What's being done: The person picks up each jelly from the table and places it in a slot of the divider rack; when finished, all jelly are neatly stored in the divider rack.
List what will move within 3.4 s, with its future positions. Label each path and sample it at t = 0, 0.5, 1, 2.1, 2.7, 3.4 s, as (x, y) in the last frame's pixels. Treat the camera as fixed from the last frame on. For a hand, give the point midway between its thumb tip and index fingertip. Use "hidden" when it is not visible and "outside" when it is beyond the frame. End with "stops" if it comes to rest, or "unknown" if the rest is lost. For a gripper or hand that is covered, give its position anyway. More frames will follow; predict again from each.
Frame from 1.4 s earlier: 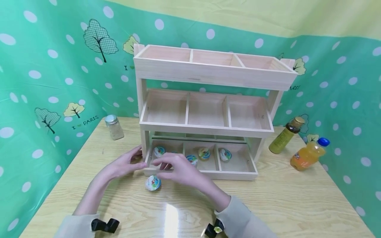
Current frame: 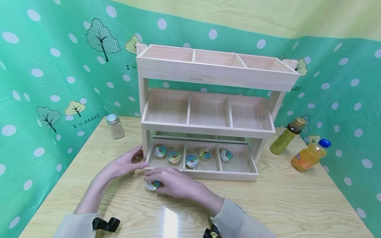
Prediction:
small jelly cup with blue and white lid: (153, 184) (152, 187) (157, 188) (224, 165) (240, 157) (240, 163)
right hand: (146, 187) (146, 188) (150, 192) (217, 169) (234, 160) (234, 166)

